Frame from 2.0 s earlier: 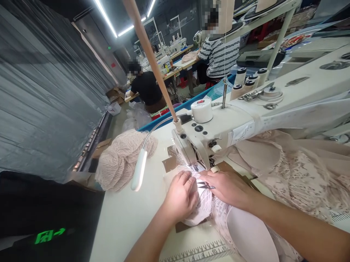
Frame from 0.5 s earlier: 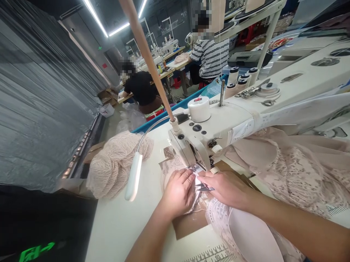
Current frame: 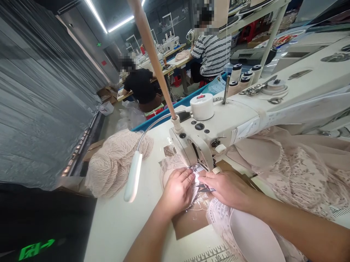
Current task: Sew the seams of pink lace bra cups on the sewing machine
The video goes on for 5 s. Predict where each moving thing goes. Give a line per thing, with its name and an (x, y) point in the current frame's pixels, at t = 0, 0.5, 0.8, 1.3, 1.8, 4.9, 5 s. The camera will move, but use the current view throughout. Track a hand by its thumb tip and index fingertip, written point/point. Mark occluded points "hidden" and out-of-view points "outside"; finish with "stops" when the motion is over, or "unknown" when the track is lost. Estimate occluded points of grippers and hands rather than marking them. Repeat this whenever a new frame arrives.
black thread snips: (206, 189) (204, 194) (204, 187) (205, 193) (206, 193) (250, 169) (275, 164)
left hand: (193, 185)/(199, 175) (191, 184)/(196, 174) (197, 192)/(202, 187) (196, 192)/(202, 184) (196, 192)/(199, 183) (112, 203)/(111, 187) (131, 210)/(131, 192)
right hand: (210, 187)/(200, 183) (214, 190)/(196, 186) (210, 187)/(196, 182) (212, 186)/(200, 184) (216, 188)/(201, 185) (242, 170)/(236, 169) (267, 163)/(261, 163)

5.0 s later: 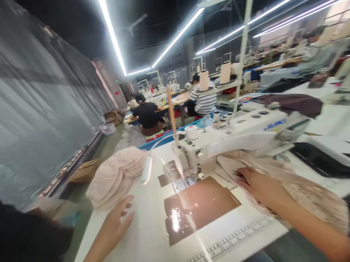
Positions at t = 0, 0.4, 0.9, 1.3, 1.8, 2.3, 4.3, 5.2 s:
black thread snips: (242, 177) (277, 179) (322, 254) (246, 218) (184, 243) (227, 202) (234, 200) (234, 200)
pink lace bra cup: hidden hidden (233, 213) (172, 254) outside (179, 232) (124, 241) (124, 241)
left hand: (133, 211)/(134, 197) (225, 216)/(222, 206) (261, 260)/(263, 261) (155, 239)/(160, 229) outside/(189, 242) (150, 239)/(143, 205) outside/(202, 258) outside
right hand: (237, 175)/(235, 177) (263, 179)/(263, 184) outside (244, 213)/(229, 221) (182, 246)/(190, 261) (225, 206)/(219, 194) outside (216, 252)/(199, 225)

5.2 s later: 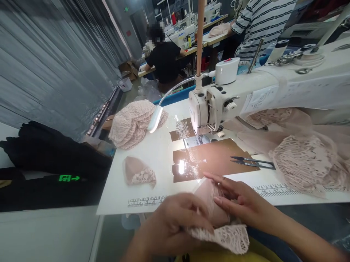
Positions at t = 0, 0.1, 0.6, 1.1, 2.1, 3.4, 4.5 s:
pink lace bra cup: (216, 215) (218, 209) (212, 206) (215, 217) (197, 200) (204, 195) (189, 155)
left hand: (205, 233)/(215, 229) (205, 212)/(212, 212) (202, 196)/(205, 204) (167, 207)/(179, 221) (195, 202)/(197, 195) (198, 182)/(196, 189) (209, 156)/(206, 160)
right hand: (216, 197)/(203, 175) (217, 199)/(204, 191) (215, 204)/(212, 202) (238, 200)/(244, 210) (196, 193)/(205, 201) (199, 180)/(205, 187) unknown

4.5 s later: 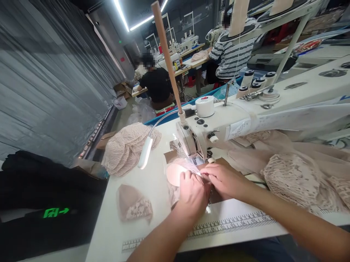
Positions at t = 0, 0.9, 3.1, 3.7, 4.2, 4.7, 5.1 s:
pink lace bra cup: (185, 180) (185, 175) (135, 192) stops
pink lace bra cup: hidden hidden (190, 248) (202, 250) (187, 251) (198, 245) (199, 235)
left hand: (205, 180)/(202, 184) (195, 170)/(199, 166) (166, 215)/(169, 214) outside/(191, 223) outside/(176, 215) outside/(189, 238) (185, 241)/(183, 228)

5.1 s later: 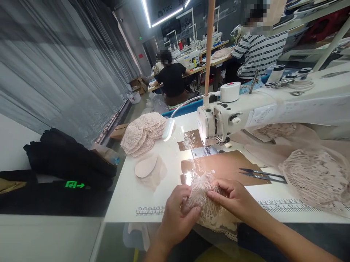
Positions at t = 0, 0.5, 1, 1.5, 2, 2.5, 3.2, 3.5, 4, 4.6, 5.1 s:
pink lace bra cup: (211, 205) (212, 217) (208, 217) (203, 210) (200, 202) (198, 208) (199, 210) (202, 207) (203, 201) (196, 162) (195, 166)
left hand: (197, 208)/(195, 198) (199, 217)/(197, 207) (191, 233)/(177, 226) (194, 207)/(201, 193) (194, 208)/(201, 190) (188, 218)/(180, 185) (191, 192)/(193, 194) (193, 186)/(196, 193) (191, 174)/(189, 183) (208, 163)/(209, 169) (209, 162)/(212, 161)
right hand: (207, 191)/(219, 200) (202, 200)/(208, 208) (206, 206)/(215, 212) (201, 193)/(208, 200) (204, 188)/(209, 193) (198, 202)/(200, 208) (194, 188)/(207, 197) (195, 184)/(199, 185) (202, 173)/(206, 181) (221, 159)/(214, 164) (223, 164)/(212, 163)

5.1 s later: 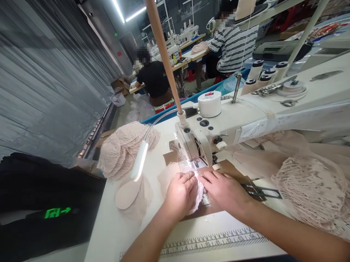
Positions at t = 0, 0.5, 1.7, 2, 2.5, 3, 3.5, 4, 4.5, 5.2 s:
pink lace bra cup: (183, 188) (183, 178) (193, 205) (198, 206) (197, 203) (190, 194) (185, 194) (187, 192) (185, 190) (182, 190)
left hand: (197, 184)/(201, 179) (197, 176)/(201, 172) (182, 208)/(202, 210) (197, 193)/(203, 186) (197, 183)/(200, 172) (193, 186)/(200, 180) (193, 193)/(194, 196) (196, 197)/(200, 197) (200, 200)/(209, 194) (196, 195)/(203, 182)
right hand: (213, 181)/(201, 179) (215, 176)/(201, 171) (210, 178)/(205, 183) (210, 180)/(198, 177) (215, 177)/(202, 174) (212, 176)/(201, 174) (217, 192)/(206, 189) (229, 204)/(212, 201) (228, 205)/(210, 200) (229, 199)/(212, 195)

